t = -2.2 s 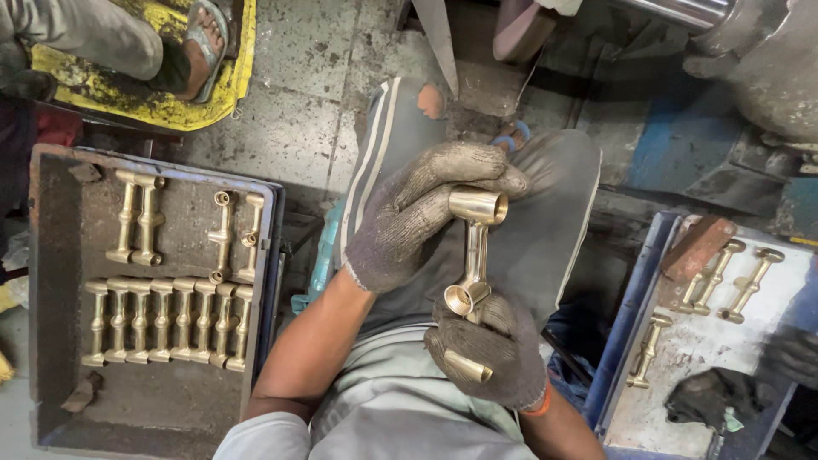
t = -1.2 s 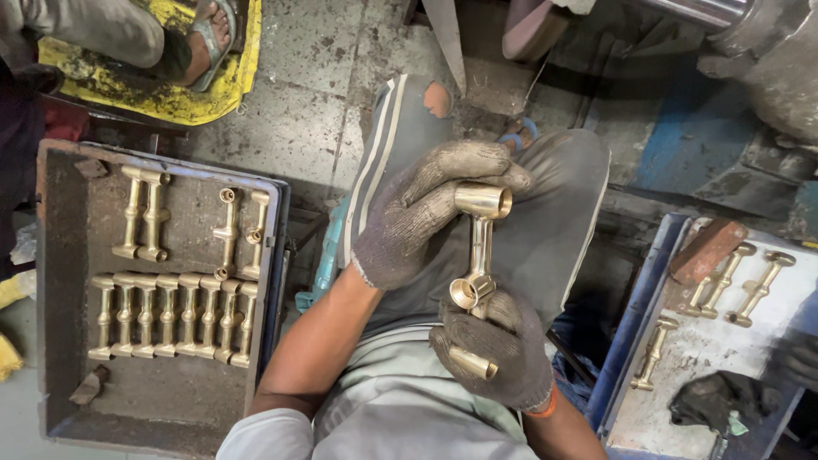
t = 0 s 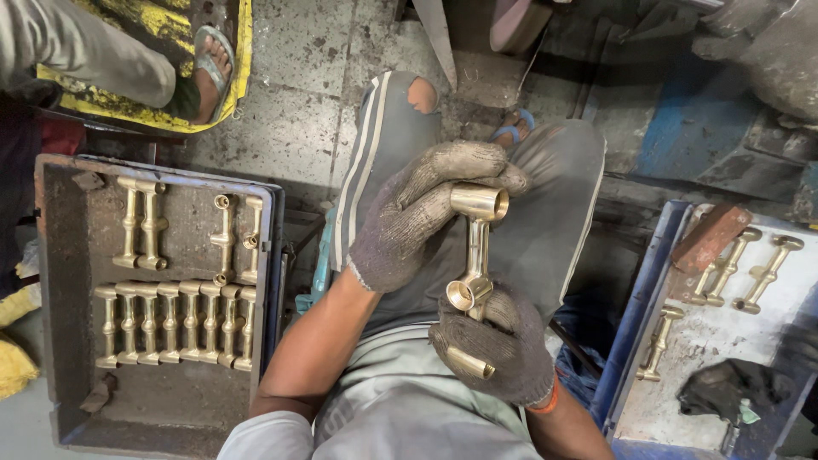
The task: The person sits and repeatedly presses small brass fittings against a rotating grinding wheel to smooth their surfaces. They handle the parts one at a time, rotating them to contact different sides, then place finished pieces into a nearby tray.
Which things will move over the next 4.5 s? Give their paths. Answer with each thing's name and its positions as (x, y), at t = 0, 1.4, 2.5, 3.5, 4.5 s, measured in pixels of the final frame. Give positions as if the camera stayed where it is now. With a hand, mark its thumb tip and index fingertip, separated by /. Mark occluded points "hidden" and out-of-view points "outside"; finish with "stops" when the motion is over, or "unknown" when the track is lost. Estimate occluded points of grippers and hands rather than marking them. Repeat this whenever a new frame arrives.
brass pipe fitting: (474, 284) (482, 284) (546, 102) (520, 81) (562, 312)
left hand: (449, 200)/(485, 167) (474, 197)/(503, 174) (470, 109)/(477, 54) (483, 65)/(468, 40) (585, 235)/(629, 176)
right hand: (436, 332)/(446, 310) (448, 336)/(447, 318) (568, 125)/(573, 101) (551, 80)/(558, 80) (484, 346)/(527, 331)

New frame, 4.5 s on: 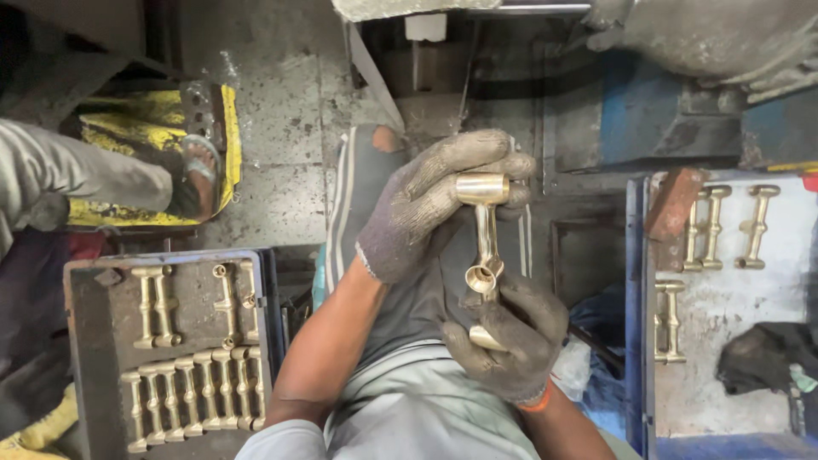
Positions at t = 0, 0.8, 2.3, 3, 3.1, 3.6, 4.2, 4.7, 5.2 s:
brass pipe fitting: (486, 266) (648, 235) hidden hidden hidden hidden hidden hidden hidden
brass pipe fitting: (165, 307) (165, 307) (165, 307) (235, 307) (243, 285) (495, 143) (511, 67) (503, 55) (506, 55)
left hand: (457, 187)/(495, 139) (562, 192)/(567, 162) (272, 317)/(259, 315) (255, 326)/(245, 311) (268, 309)/(262, 294) (432, 174)/(436, 148) (478, 49)/(474, 56) (477, 54)/(472, 70) (472, 57)/(465, 70)
right hand: (446, 322)/(473, 297) (674, 265)/(674, 259) (534, 179)/(526, 164) (541, 202)/(535, 183) (538, 202)/(531, 185) (498, 187)/(501, 150) (479, 140)/(479, 130) (480, 136)/(467, 126) (493, 128)/(468, 125)

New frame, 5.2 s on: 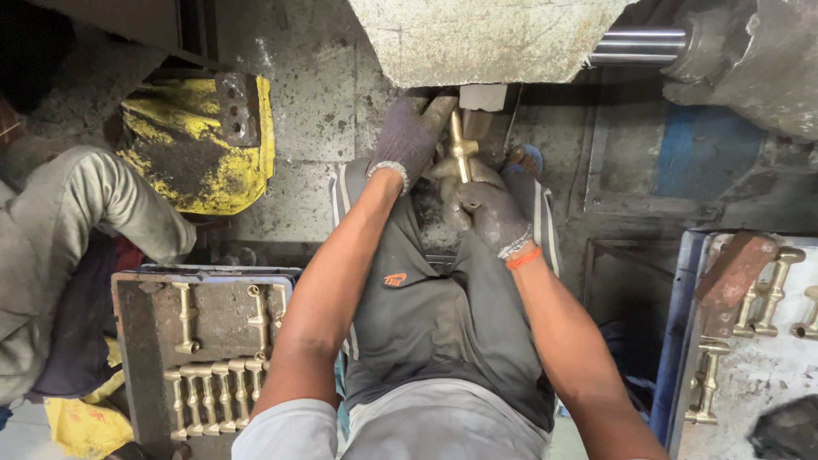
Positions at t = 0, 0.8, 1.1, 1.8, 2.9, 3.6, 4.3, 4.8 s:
brass pipe fitting: (461, 148) (463, 150) (464, 152) (470, 163) (469, 167) (471, 159) (471, 157) (493, 181)
left hand: (451, 99)/(446, 107) (442, 101)/(433, 101) (434, 101)/(423, 110) (463, 223)/(450, 181) (423, 172)/(427, 151) (434, 117)/(442, 115) (433, 111)/(436, 131) (443, 191)/(444, 155)
right hand: (461, 190)/(438, 176) (493, 153)/(449, 177) (508, 132)/(456, 173) (497, 122)/(492, 111) (515, 158)/(525, 128) (494, 200)/(505, 172) (508, 167)/(495, 168) (535, 161)/(531, 144)

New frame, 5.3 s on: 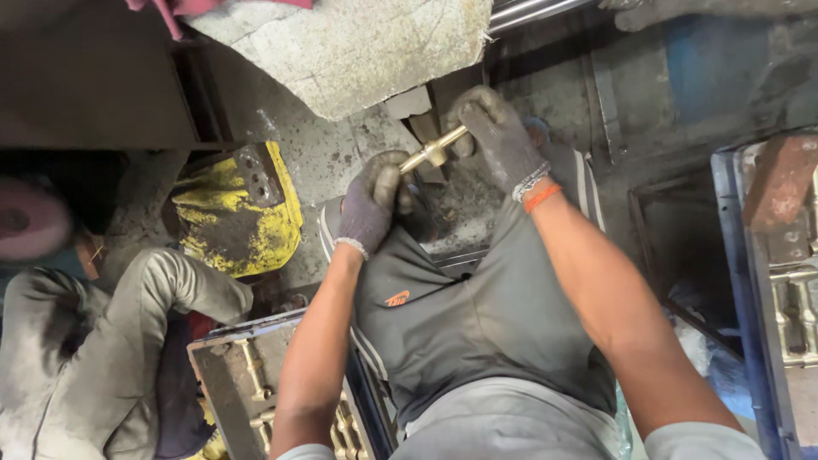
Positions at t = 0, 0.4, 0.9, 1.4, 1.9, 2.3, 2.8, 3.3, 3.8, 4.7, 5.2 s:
brass pipe fitting: (435, 149) (432, 147) (475, 199) (422, 160) (430, 147) (432, 152) (430, 147) (434, 162) (432, 144) (435, 150) (476, 186)
left hand: (393, 165)/(405, 161) (388, 147)/(406, 174) (431, 227)/(424, 189) (390, 116)/(394, 118) (406, 105)/(395, 93) (398, 109)/(394, 104) (383, 124)/(389, 133) (439, 227)/(419, 184) (445, 205)/(425, 167) (392, 175)/(386, 150) (420, 207)/(407, 162)
right hand: (463, 110)/(458, 117) (460, 104)/(456, 113) (467, 227)/(454, 212) (422, 205)/(424, 186) (430, 189)/(423, 172) (467, 136)/(428, 174) (476, 93)/(436, 164) (454, 122)/(441, 93) (448, 99)/(440, 92) (475, 134)/(471, 104) (529, 176)/(521, 155)

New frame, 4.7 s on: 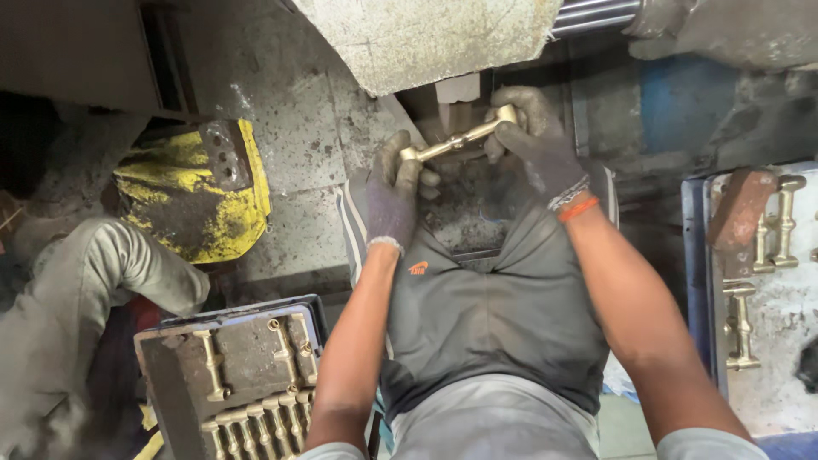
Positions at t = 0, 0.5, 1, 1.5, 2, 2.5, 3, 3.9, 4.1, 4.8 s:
brass pipe fitting: (458, 141) (507, 174) (490, 155) (487, 137) (486, 134) (477, 156) (512, 158) (478, 133) (473, 134) (469, 138)
reddish-brown polishing compound bar: (740, 208) (740, 208) (746, 192) (563, 169) (469, 155) (738, 178) (738, 207) stops
left hand: (413, 161)/(405, 137) (453, 189)/(442, 145) (440, 160)/(443, 151) (437, 143)/(443, 136) (432, 140)/(432, 131) (429, 162)/(436, 154) (459, 180)/(455, 129) (432, 155)/(419, 117) (429, 154)/(415, 119) (425, 149)/(413, 126)
right hand: (502, 129)/(499, 100) (559, 168)/(551, 148) (717, 215)/(780, 199) (531, 214)/(540, 171) (454, 178)/(464, 173) (716, 181)/(777, 156) (550, 149)/(547, 133) (506, 116)/(508, 110) (500, 119)/(503, 113) (494, 123)/(500, 119)

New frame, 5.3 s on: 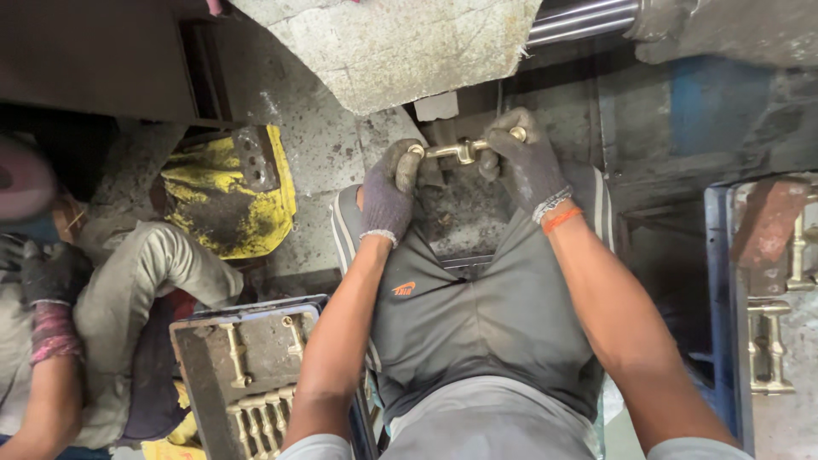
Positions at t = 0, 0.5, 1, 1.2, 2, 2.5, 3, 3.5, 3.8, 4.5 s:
left hand: (416, 154)/(416, 146) (415, 148)/(415, 143) (413, 141)/(420, 152) (412, 137)/(416, 155) (416, 126)/(435, 155) (417, 184)/(409, 145) (418, 171)/(408, 140) (413, 163)/(414, 147) (413, 153)/(419, 150) (424, 131)/(436, 150)

